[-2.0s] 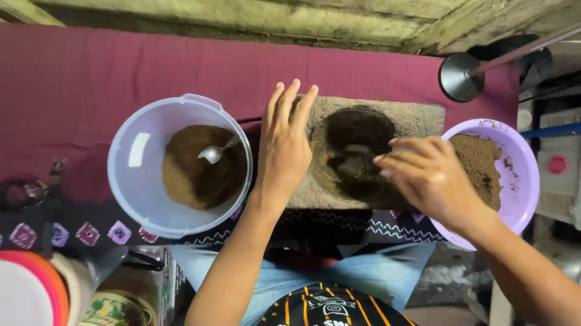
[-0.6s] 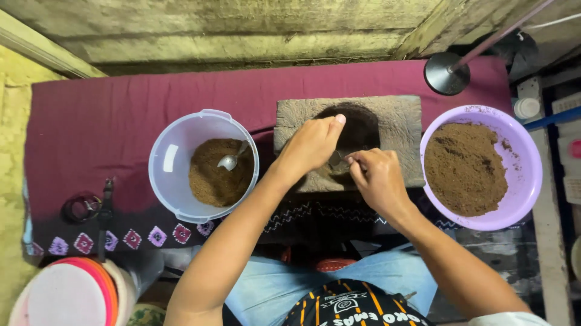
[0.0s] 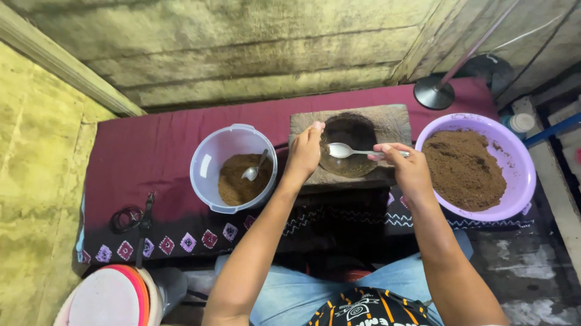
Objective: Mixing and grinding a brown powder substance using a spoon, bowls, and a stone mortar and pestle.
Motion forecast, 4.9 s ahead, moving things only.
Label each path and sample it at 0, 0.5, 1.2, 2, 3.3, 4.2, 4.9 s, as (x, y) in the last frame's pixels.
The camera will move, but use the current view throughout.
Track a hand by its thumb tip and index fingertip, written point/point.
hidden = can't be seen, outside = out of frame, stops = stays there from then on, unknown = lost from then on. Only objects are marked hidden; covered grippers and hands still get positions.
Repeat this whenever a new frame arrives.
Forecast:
metal spoon: (363, 152) (507, 159) (485, 191) (493, 134) (471, 160) (459, 172) (513, 192)
left hand: (316, 123)/(324, 125) (438, 111)/(448, 124) (447, 166)/(442, 145) (430, 156)/(425, 139) (428, 156)/(423, 139) (412, 157)/(404, 146) (413, 161)/(410, 152)
right hand: (381, 148)/(372, 145) (536, 170)/(525, 161) (498, 211)/(499, 199) (508, 149)/(502, 140) (480, 177)/(478, 165) (482, 187)/(470, 179) (521, 206)/(519, 200)

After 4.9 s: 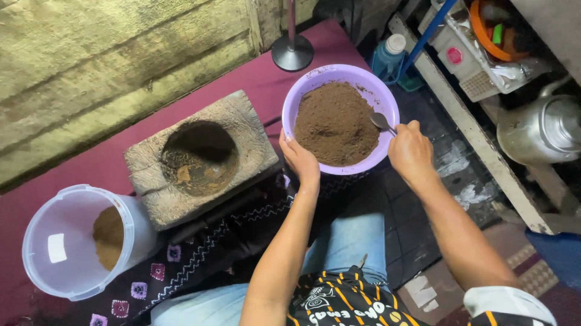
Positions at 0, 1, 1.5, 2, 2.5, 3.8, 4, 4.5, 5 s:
metal spoon: (389, 129) (373, 139) (366, 128) (356, 122) (378, 107) (334, 102) (338, 122) (343, 128) (355, 118)
right hand: (399, 140)/(397, 134) (381, 141)/(375, 141) (383, 145)/(375, 134) (373, 136)/(367, 126) (390, 119)/(390, 116) (351, 106)/(345, 101) (359, 129)/(350, 124) (360, 135)/(353, 129) (373, 130)/(365, 123)

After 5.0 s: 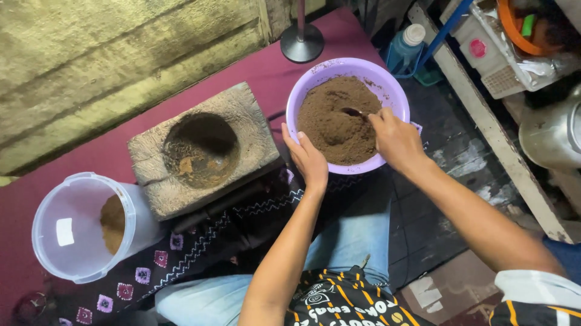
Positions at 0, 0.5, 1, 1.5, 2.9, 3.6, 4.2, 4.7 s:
metal spoon: (363, 114) (355, 115) (335, 119) (371, 115) (356, 109) (363, 109) (350, 145) (328, 107)
right hand: (381, 127)/(373, 119) (367, 132)/(362, 123) (345, 129)/(341, 126) (379, 125)/(373, 118) (375, 118)/(368, 112) (369, 123)/(367, 115) (364, 155)/(362, 153) (346, 111)/(337, 106)

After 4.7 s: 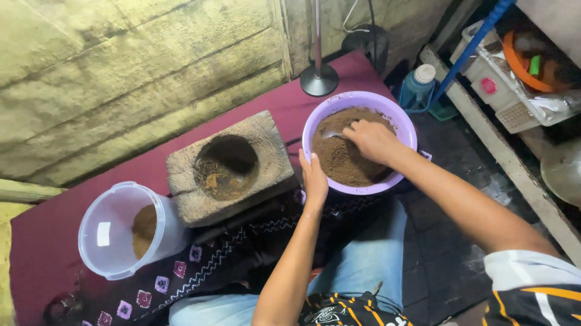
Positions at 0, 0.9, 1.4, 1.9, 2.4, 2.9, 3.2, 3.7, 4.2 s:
metal spoon: (340, 135) (376, 144) (342, 153) (364, 161) (362, 153) (340, 126) (372, 130) (380, 147) (377, 161)
left hand: (313, 156)/(301, 149) (317, 154)/(299, 149) (316, 158)/(299, 152) (325, 148)/(308, 130) (323, 148)/(305, 132) (321, 145)/(305, 131) (320, 147)/(305, 130) (321, 148)/(304, 134) (334, 158)/(317, 137)
right hand: (357, 138)/(349, 134) (382, 148)/(380, 146) (355, 164)/(353, 159) (379, 172)/(377, 168) (378, 163)/(377, 160) (356, 129)/(347, 123) (388, 136)/(382, 131) (394, 155)/(390, 151) (387, 164)/(385, 161)

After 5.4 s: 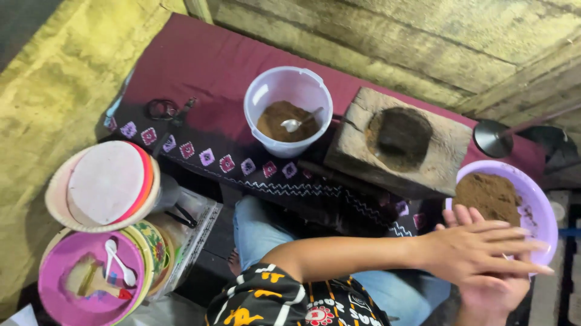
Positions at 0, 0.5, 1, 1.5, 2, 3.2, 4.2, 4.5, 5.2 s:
metal spoon: (300, 121) (300, 121) (300, 121) (300, 121) (300, 121) (300, 121) (297, 124) (298, 129) (285, 118)
left hand: (500, 291)/(540, 273) (321, 197)/(318, 200) (309, 195)/(306, 190) (313, 192)/(308, 188) (316, 188)/(308, 185) (328, 214)/(333, 202) (271, 83)/(268, 65) (271, 76)/(268, 65) (270, 73)/(268, 65)
right hand: (518, 244)/(479, 209) (381, 223)/(385, 212) (391, 213)/(395, 206) (393, 214)/(395, 206) (397, 213)/(399, 204) (391, 219)/(399, 210) (313, 117)/(314, 119) (312, 125)/(315, 129) (292, 114)/(291, 114)

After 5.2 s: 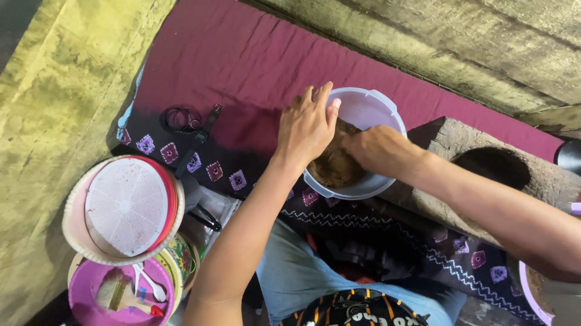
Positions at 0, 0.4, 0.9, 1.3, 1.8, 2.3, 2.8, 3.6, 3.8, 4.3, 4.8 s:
metal spoon: (343, 149) (344, 151) (345, 152) (340, 140) (344, 145) (348, 149) (351, 153) (344, 145) (342, 135) (348, 134) (340, 145)
right hand: (355, 149)/(352, 146) (361, 138)/(361, 138) (355, 157)/(352, 156) (348, 156)/(351, 156) (372, 137)/(376, 141) (345, 141)/(351, 146) (364, 158)/(371, 162) (358, 146)/(360, 153) (354, 133)/(358, 140) (353, 132)/(354, 133) (342, 149)/(341, 148)

